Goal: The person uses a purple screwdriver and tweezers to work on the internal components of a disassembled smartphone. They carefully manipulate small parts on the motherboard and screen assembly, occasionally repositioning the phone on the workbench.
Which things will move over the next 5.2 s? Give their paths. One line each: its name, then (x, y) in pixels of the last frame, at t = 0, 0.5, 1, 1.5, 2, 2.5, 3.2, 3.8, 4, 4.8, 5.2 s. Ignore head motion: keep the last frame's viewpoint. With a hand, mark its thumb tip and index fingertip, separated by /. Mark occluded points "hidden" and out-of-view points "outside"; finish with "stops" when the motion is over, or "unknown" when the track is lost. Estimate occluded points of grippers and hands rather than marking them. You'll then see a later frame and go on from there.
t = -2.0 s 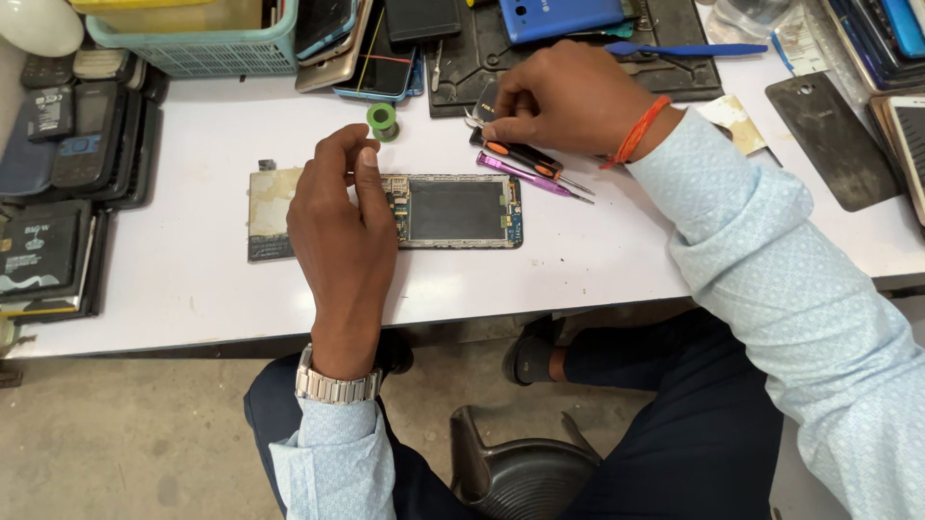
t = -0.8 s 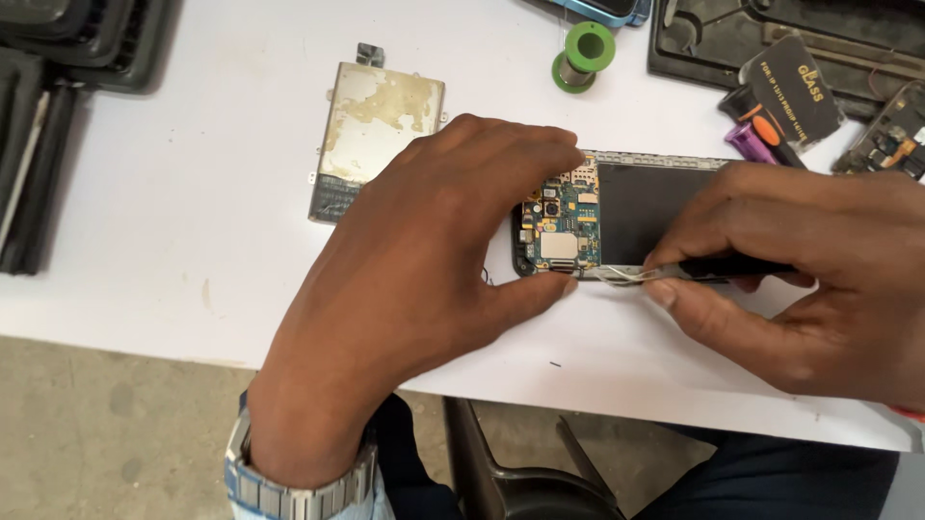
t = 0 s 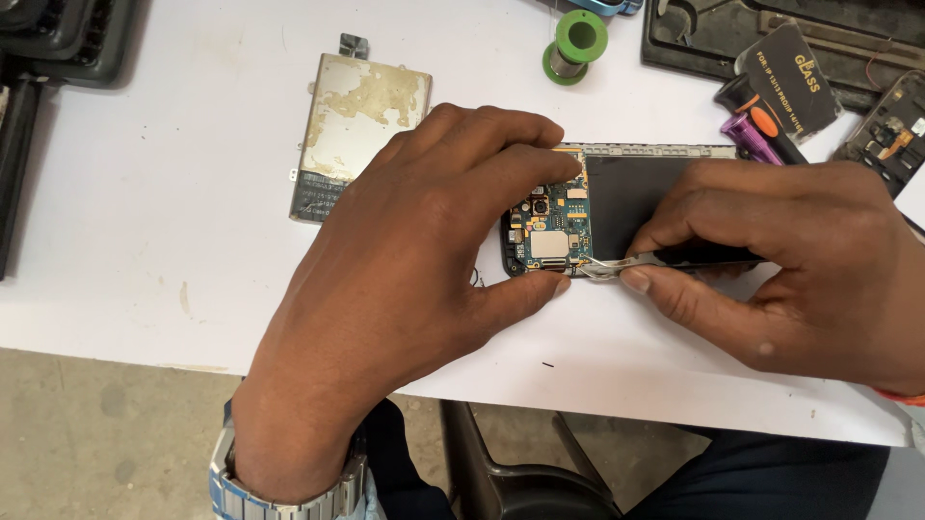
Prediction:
left hand: (559, 288)/(571, 173) (561, 287)/(569, 176) (559, 286)/(568, 183) (563, 290)/(571, 188) (564, 291)/(571, 191) (564, 289)/(571, 190) (563, 293)/(570, 193) (564, 291)/(571, 191) (562, 292)/(569, 191) (565, 296)/(573, 192) (564, 288)/(574, 184)

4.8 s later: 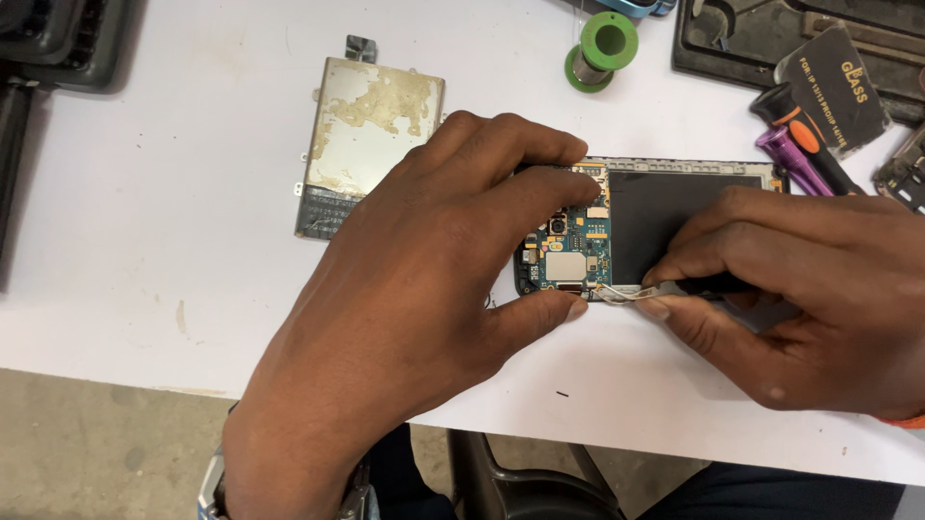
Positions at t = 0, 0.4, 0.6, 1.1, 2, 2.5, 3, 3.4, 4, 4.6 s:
curved tweezers with black handle: (685, 286) (691, 287) (692, 288) (692, 292) (688, 302) (676, 308) (715, 273) (701, 281) (690, 289) (640, 282)
right hand: (650, 304)/(669, 274) (654, 300)/(672, 273) (660, 306)/(674, 277) (657, 310)/(674, 289) (647, 310)/(670, 292) (639, 318)/(667, 294) (690, 287)/(665, 245) (669, 301)/(660, 265) (658, 301)/(651, 264) (665, 327)/(641, 255)

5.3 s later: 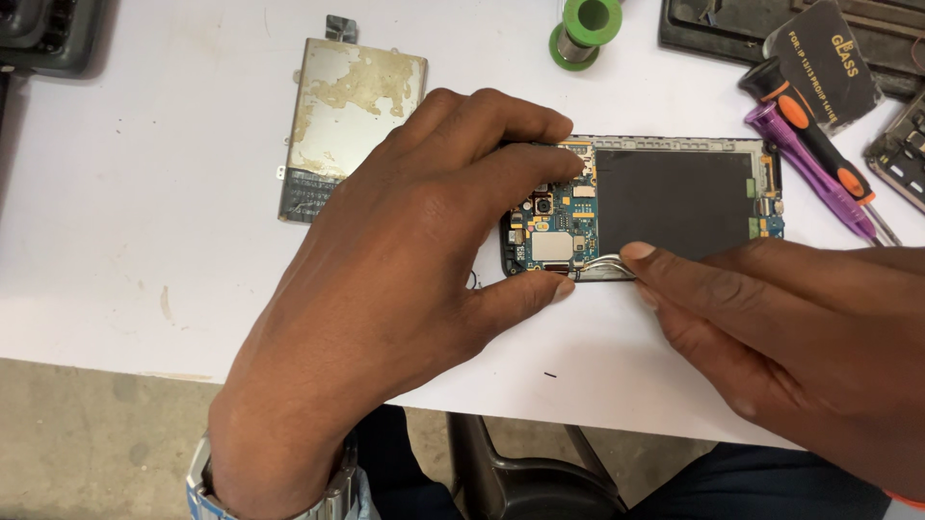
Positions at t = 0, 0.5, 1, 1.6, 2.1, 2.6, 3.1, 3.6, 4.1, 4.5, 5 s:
disassembled smartphone: (640, 209) (641, 209) (640, 208) (639, 207) (640, 208) (640, 208) (640, 209) (639, 207) (639, 209) (640, 208) (636, 190)
curved tweezers with black handle: (630, 267) (630, 267) (637, 268) (630, 269) (629, 269) (632, 271) (629, 272) (631, 269) (629, 270) (629, 270) (744, 211)
left hand: (563, 292)/(566, 184) (565, 291)/(568, 187) (565, 290)/(567, 185) (562, 290)/(564, 185) (563, 288)/(565, 183) (560, 289)/(564, 182) (563, 292)/(566, 187) (563, 288)/(565, 183) (560, 289)/(564, 182) (563, 290)/(565, 175) (568, 297)/(566, 154)
right hand: (661, 313)/(633, 248) (658, 317)/(634, 251) (649, 289)/(631, 245) (658, 305)/(634, 250) (651, 307)/(630, 252) (661, 311)/(635, 257) (648, 311)/(630, 254) (650, 311)/(633, 254) (658, 311)/(632, 251) (645, 307)/(631, 259) (670, 231)/(712, 181)

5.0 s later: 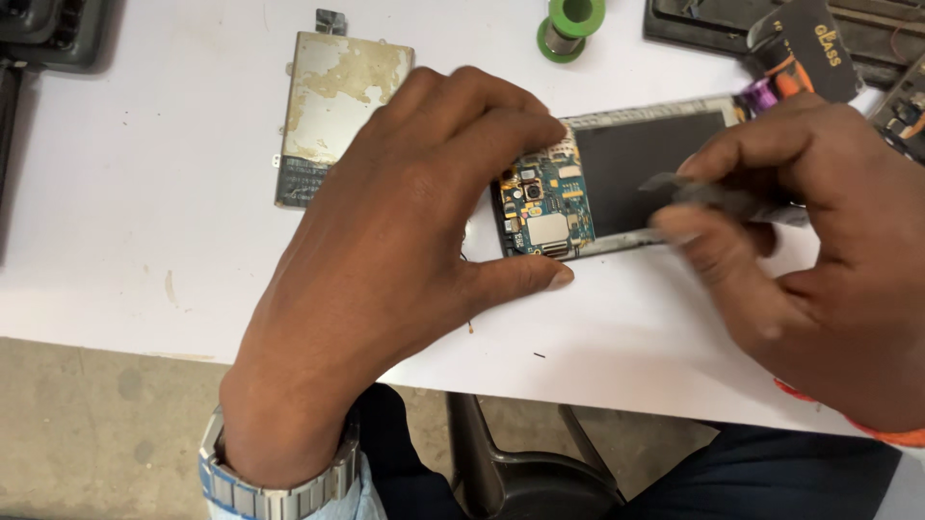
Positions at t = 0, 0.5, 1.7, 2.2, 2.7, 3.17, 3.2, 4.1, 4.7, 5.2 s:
disassembled smartphone: (624, 179) (622, 160) stops
curved tweezers with black handle: (730, 199) (672, 332) (679, 343) (725, 309) (708, 244) (694, 237) (694, 237) (691, 244) (683, 258) (683, 261)
left hand: (560, 285)/(556, 145) (566, 303)/(550, 135) (572, 308)/(553, 138) stops
right hand: (659, 220)/(699, 171) (627, 306)/(612, 262) (680, 337)/(620, 269) (666, 302)/(636, 263) (692, 265)/(682, 216) (664, 275)/(631, 235) (662, 277)/(623, 235) (675, 282)/(659, 234) (679, 321)/(643, 267) (682, 325)/(643, 273)

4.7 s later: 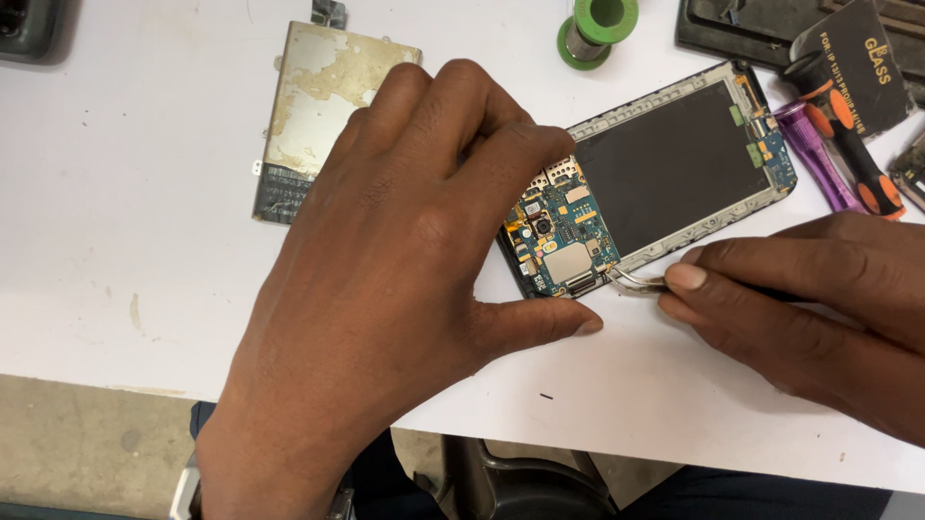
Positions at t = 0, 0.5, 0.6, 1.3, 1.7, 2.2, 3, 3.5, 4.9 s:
curved tweezers with black handle: (701, 283) (700, 286) (701, 286) (698, 288) (654, 287) (651, 289) (658, 272) (651, 276) (653, 280)
right hand: (692, 349)/(658, 291) (695, 353)/(658, 298) (698, 352)/(657, 296) (696, 356)/(652, 299) (704, 358)/(655, 294) (696, 352)/(658, 293) (673, 322)/(655, 264) (708, 347)/(660, 277) (669, 309)/(672, 276)

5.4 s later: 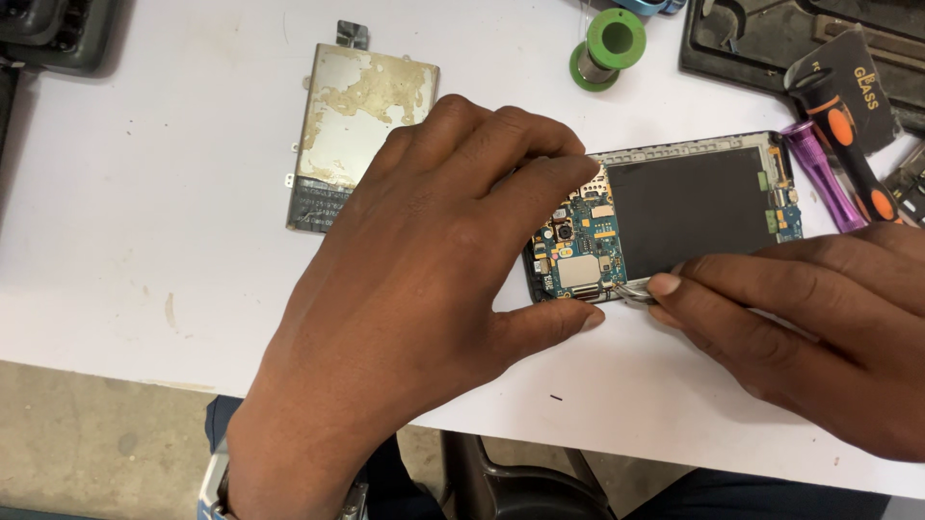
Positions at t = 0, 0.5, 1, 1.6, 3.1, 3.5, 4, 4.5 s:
right hand: (678, 343)/(657, 296) (712, 356)/(658, 297) (710, 357)/(656, 298) (708, 361)/(649, 299) (665, 315)/(666, 274) (651, 325)/(655, 293) (686, 346)/(651, 301) (666, 327)/(659, 281)

